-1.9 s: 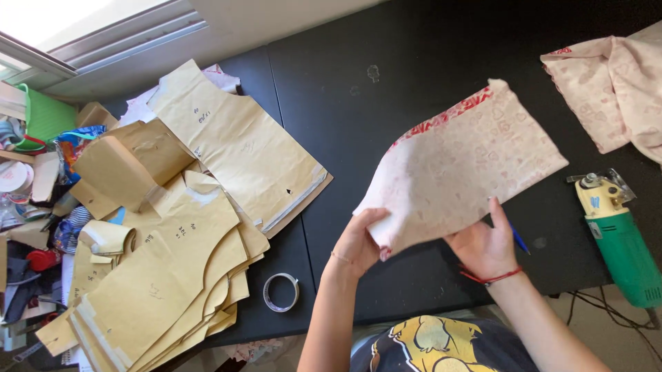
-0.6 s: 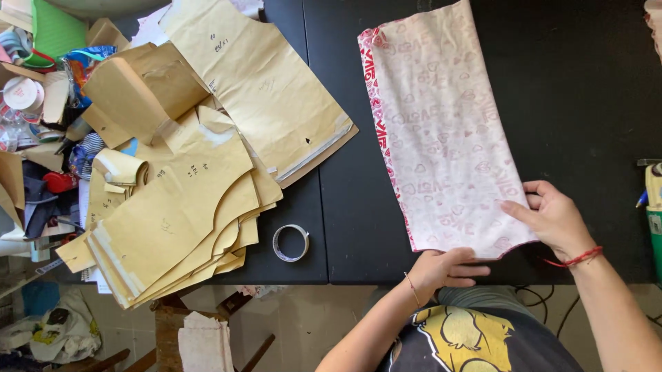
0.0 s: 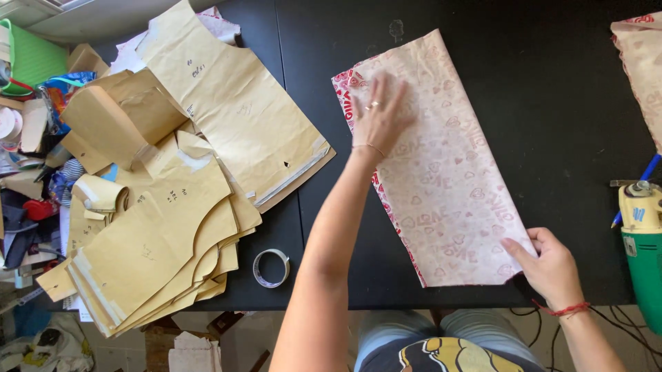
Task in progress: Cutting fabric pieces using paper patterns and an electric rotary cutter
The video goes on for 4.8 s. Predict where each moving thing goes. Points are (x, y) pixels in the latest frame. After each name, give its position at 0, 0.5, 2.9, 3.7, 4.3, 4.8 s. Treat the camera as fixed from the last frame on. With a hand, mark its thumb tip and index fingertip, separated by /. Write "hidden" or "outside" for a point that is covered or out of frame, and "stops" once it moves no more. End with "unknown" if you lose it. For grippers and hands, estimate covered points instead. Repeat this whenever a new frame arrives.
pale pink folded fabric piece (wrong side out): (434, 170) (435, 163) (416, 157) stops
green electric rotary cutter: (643, 248) (643, 248) (655, 271) (460, 351) (452, 332) (449, 297)
left hand: (415, 119)/(404, 81) (356, 92)/(336, 94) (439, 180)/(435, 141) (409, 284)/(419, 288) (405, 282)/(411, 284) (403, 281)/(409, 284)
right hand: (505, 242)/(517, 243) (509, 242)/(516, 244) (629, 281)/(642, 275) (452, 358)/(481, 342) (446, 337)/(474, 324) (444, 303)/(465, 278)

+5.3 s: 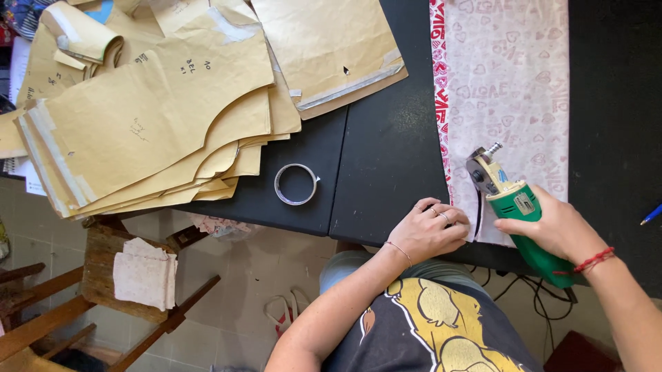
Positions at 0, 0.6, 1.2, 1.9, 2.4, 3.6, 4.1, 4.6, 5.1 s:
green electric rotary cutter: (515, 210) (501, 206) (475, 199) (474, 138) (475, 100) (472, 4) (591, 197) (649, 235) outside
narrow red and white fabric strip: (443, 114) (443, 107) (437, 105) (432, 108) (433, 105) (435, 100) (428, 164) (416, 178) (312, 263)
left hand: (467, 228)/(464, 229) (436, 212)/(432, 212) (414, 209)/(424, 203) (410, 210)/(422, 207) (412, 212)/(423, 208) (413, 209)/(423, 207) (438, 194)/(429, 192) (434, 136)/(430, 132) (285, 264)/(277, 263)
right hand: (498, 227)/(513, 205) (483, 221)/(495, 205) (452, 199)/(469, 191) (450, 137)/(463, 137) (451, 96)/(461, 101) (447, 3)/(460, 16) (564, 202)/(596, 192) (621, 243)/(622, 265) (625, 204)/(639, 197)

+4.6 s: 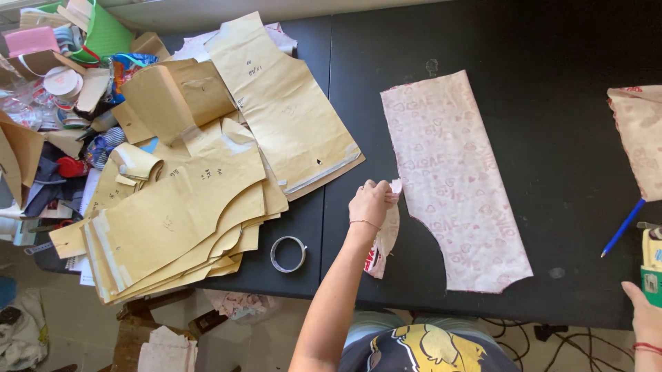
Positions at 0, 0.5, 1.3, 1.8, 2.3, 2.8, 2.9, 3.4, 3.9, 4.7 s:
pale pink folded fabric piece (wrong side out): (455, 181) (455, 181) (448, 192) (368, 216) (354, 214) stops
green electric rotary cutter: (653, 271) (646, 266) (623, 250) (644, 262) (657, 270) (658, 269) (659, 266) (541, 269) (488, 238) (465, 202)
narrow red and white fabric strip: (383, 236) (302, 322) hidden hidden hidden hidden hidden hidden hidden hidden
left hand: (390, 200)/(386, 197) (277, 323)/(271, 324) (413, 247)/(433, 259) (285, 238)/(289, 228) (473, 236)/(455, 195) (469, 227)/(453, 191) (468, 224)/(448, 186) (443, 197)/(434, 168) (447, 218)/(428, 174) (449, 219)/(428, 174)
right hand: (626, 282)/(641, 308) (571, 238)/(581, 230) (482, 267)/(482, 251) (551, 275)/(558, 271) (639, 293)/(652, 301) (642, 289)/(649, 300) (644, 287)/(659, 311) (533, 292)/(540, 278) (478, 255)/(503, 242) (455, 212)/(481, 210)

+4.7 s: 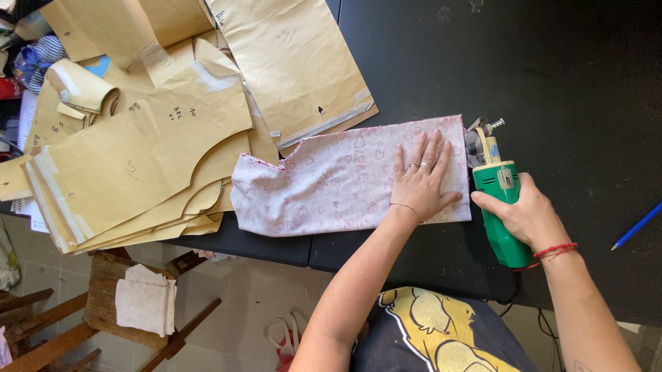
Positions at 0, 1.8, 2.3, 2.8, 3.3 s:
pale pink folded fabric piece (wrong side out): (352, 178) (359, 176) (455, 218) stops
green electric rotary cutter: (499, 191) outside outside hidden hidden
left hand: (460, 196)/(448, 142) (472, 186)/(470, 189) (537, 270)/(539, 260) (341, 171)/(339, 171) (345, 183)/(336, 182)
right hand: (476, 195)/(504, 193) (631, 275)/(634, 283) (617, 269)/(641, 272) (580, 222)/(584, 218) (552, 223)/(568, 206)

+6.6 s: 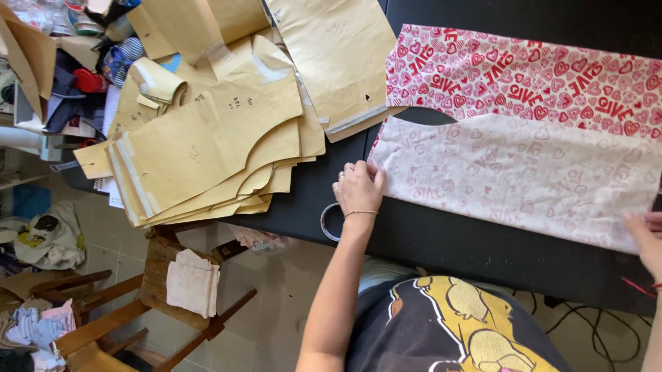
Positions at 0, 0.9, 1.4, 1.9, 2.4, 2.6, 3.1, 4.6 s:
green electric rotary cutter: hidden hidden hidden (559, 296) (293, 217) (270, 201) (266, 189) (303, 180)
roll of tape: (335, 221) (335, 221) (335, 221) (321, 210) (312, 200) stops
left hand: (380, 171)/(370, 176) (388, 129)/(378, 134) (388, 178)/(378, 145) (334, 230)/(335, 195) (368, 209)/(368, 183) (367, 210)/(368, 184) (365, 208)/(366, 185) (326, 237)/(331, 231)

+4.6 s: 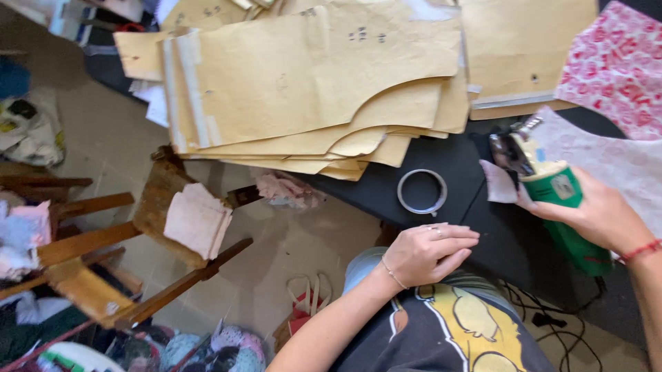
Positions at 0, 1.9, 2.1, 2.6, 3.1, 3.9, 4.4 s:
red and pink LOVE print fabric piece: (615, 67) (615, 67) (615, 67) (606, 134) (587, 226) (546, 208) (546, 214)
green electric rotary cutter: (555, 196) outside outside stops
left hand: (469, 250)/(476, 245) (561, 129)/(559, 105) (580, 71)/(550, 49) outside (579, 170)/(590, 181) (557, 150)/(521, 140) (550, 137)/(542, 125)
right hand: (533, 208)/(547, 183) outside unknown

